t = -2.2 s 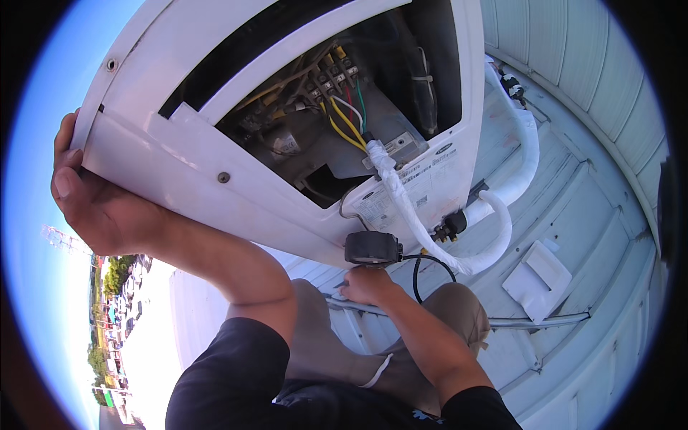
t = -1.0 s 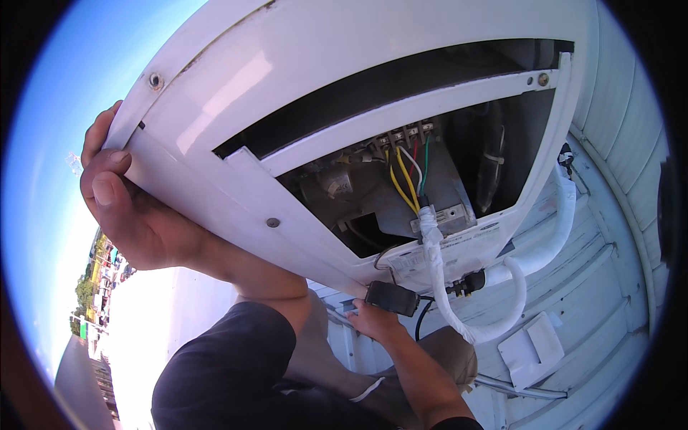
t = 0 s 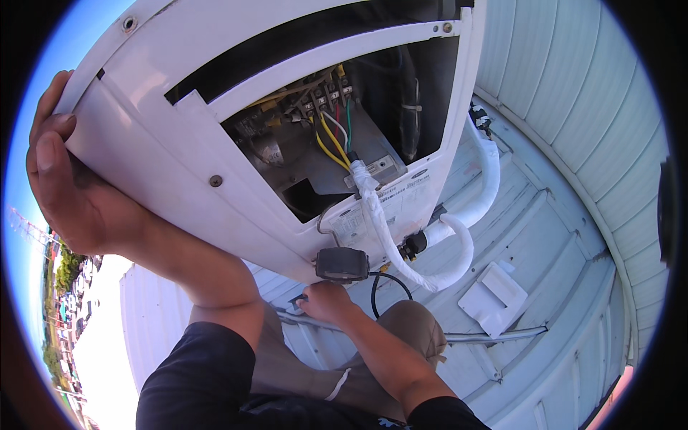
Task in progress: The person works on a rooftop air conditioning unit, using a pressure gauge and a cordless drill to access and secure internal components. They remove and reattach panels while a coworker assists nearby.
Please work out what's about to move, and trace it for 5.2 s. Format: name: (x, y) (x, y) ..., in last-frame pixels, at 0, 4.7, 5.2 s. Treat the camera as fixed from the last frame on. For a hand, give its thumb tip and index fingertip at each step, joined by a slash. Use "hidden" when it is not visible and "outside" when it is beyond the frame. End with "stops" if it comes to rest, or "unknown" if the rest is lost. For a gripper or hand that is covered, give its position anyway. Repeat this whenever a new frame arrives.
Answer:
right hand: (299, 304)/(311, 301) (299, 401)/(274, 387) outside

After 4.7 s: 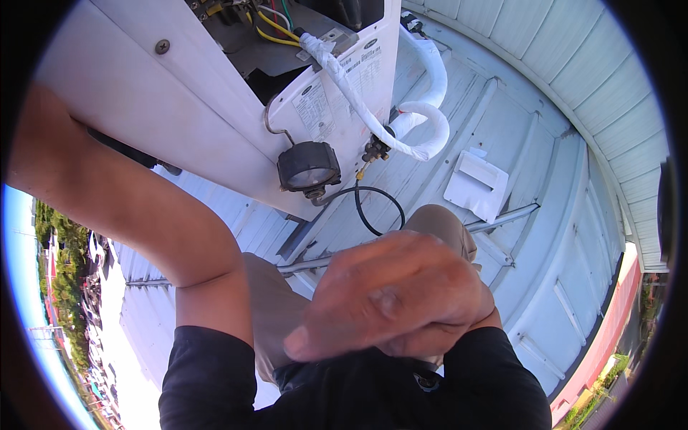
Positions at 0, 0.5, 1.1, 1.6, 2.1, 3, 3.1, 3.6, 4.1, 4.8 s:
black pressure gauge with hose: (308, 169) (308, 169) (308, 169) (324, 166) (318, 164) (337, 153) (342, 150) stops
right hand: (356, 345)/(319, 342) outside (383, 236)/(356, 241) (321, 205)/(325, 198) (319, 196)/(317, 196) (327, 188)/(321, 187) stops

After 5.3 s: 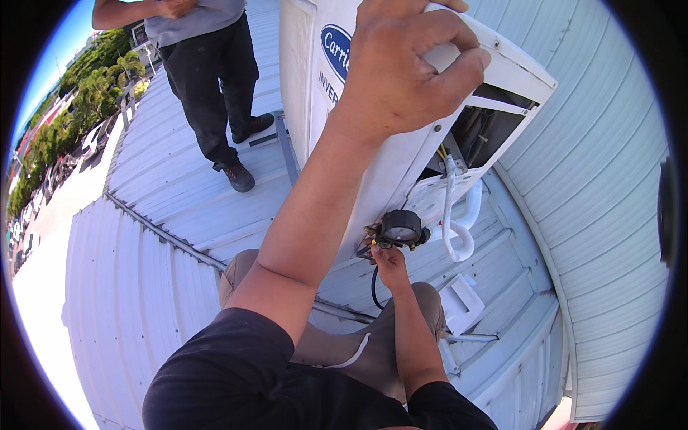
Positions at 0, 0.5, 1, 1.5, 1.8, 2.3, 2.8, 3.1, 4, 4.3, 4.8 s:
black pressure gauge with hose: (401, 228) (393, 228) (389, 229) (387, 227) (376, 223) (375, 221) (392, 223) (392, 225) (388, 217) (406, 220) (403, 214)
left hand: (478, 57)/(467, 48) (466, 49)/(458, 26) (380, 190)/(349, 140) (376, 199)/(338, 149) (370, 197)/(334, 141) (367, 197)/(333, 145) (359, 202)/(328, 154) (358, 200)/(324, 153) (355, 199)/(324, 152) (349, 196)/(323, 162) (396, 232)/(393, 230)
right hand: (372, 248)/(367, 244) (369, 247)/(363, 247) (367, 249)/(361, 249) (364, 249)/(361, 248) (360, 248)/(358, 245) (357, 258)/(357, 272) (381, 268)/(380, 291) (385, 272)/(386, 295) (378, 259)/(377, 276) (410, 251)/(385, 249) (427, 232)/(401, 228)

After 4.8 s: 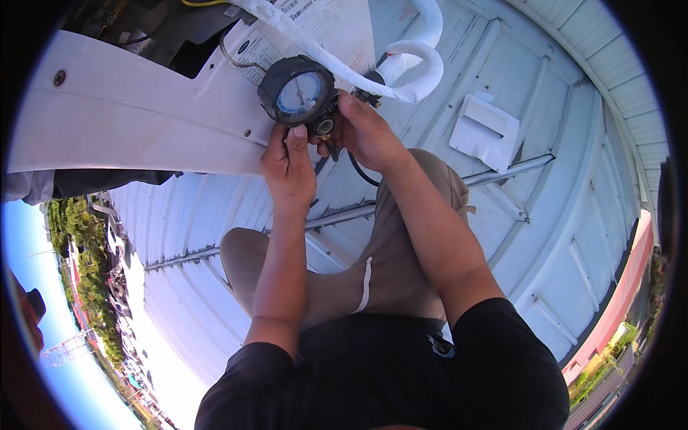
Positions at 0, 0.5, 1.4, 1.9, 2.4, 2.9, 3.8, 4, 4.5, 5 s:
black pressure gauge with hose: (298, 94) (272, 100) (254, 133) (253, 129) (260, 126) (278, 122) (289, 121) (295, 115) (321, 98) (329, 95)
left hand: (298, 126)/(307, 118) (279, 134)/(292, 119) (265, 160)/(283, 137) (283, 146)/(274, 138) (286, 150)/(280, 144) (290, 150)/(297, 140) (296, 147)/(301, 138) (298, 140)/(306, 133) (173, 164)/(164, 157) unknown
right hand: (348, 89)/(314, 108) (332, 96)/(305, 121) (314, 119)/(299, 149) (311, 113)/(293, 133) (315, 114)/(300, 133) (324, 109)/(306, 134) (328, 112)/(311, 133) (335, 107)/(315, 128) (350, 95)/(319, 108) (351, 91)/(320, 102)

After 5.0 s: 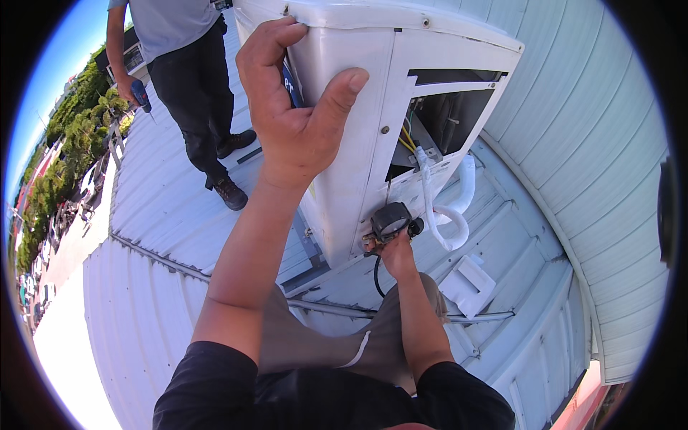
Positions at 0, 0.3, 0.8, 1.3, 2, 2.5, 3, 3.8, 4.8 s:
white air conditioner top cover panel: (392, 15) (391, 14) (410, 15) (402, 8) outside (598, 166) (581, 309) (531, 283) (502, 321)
blue and orange cordless drill: (140, 95) (140, 95) (140, 95) (140, 95) (140, 95) (140, 95) (140, 95) (140, 95) (110, 188)
left hand: (362, 81)/(296, 29) (369, 79)/(311, 28) (362, 40)/outside outside outside unknown
right hand: (406, 225)/(379, 221) (405, 230)/(377, 226) (401, 232)/(379, 233) (502, 193)/(452, 178) (598, 31)/(583, 42) unknown

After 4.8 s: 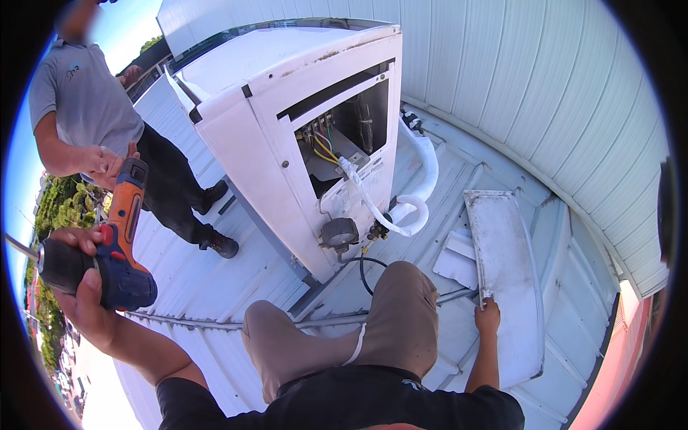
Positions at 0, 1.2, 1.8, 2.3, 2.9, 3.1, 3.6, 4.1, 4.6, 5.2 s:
blue and orange cordless drill: (113, 269) (519, 168) (523, 162) (522, 157) (526, 154) (526, 155) (540, 172) (529, 157) (528, 153) (522, 163)
left hand: (87, 270)/(74, 234) (389, 80)/(395, 75) (383, 82)/(393, 76) (380, 84)/(390, 74) (464, 190)/(464, 178) (485, 229)/(487, 211) (539, 150)/(531, 131) (500, 136)/(490, 109) (212, 82)/(202, 67) (208, 88)/(205, 81)
right hand: (477, 311)/(484, 303) (498, 177)/(495, 166) (504, 168)/(501, 162) (498, 170)/(498, 164) (501, 167)/(497, 152) (501, 169)/(495, 155) (500, 171)/(501, 167) (503, 169)/(502, 158) (506, 164)/(501, 156) (533, 130)/(517, 118)

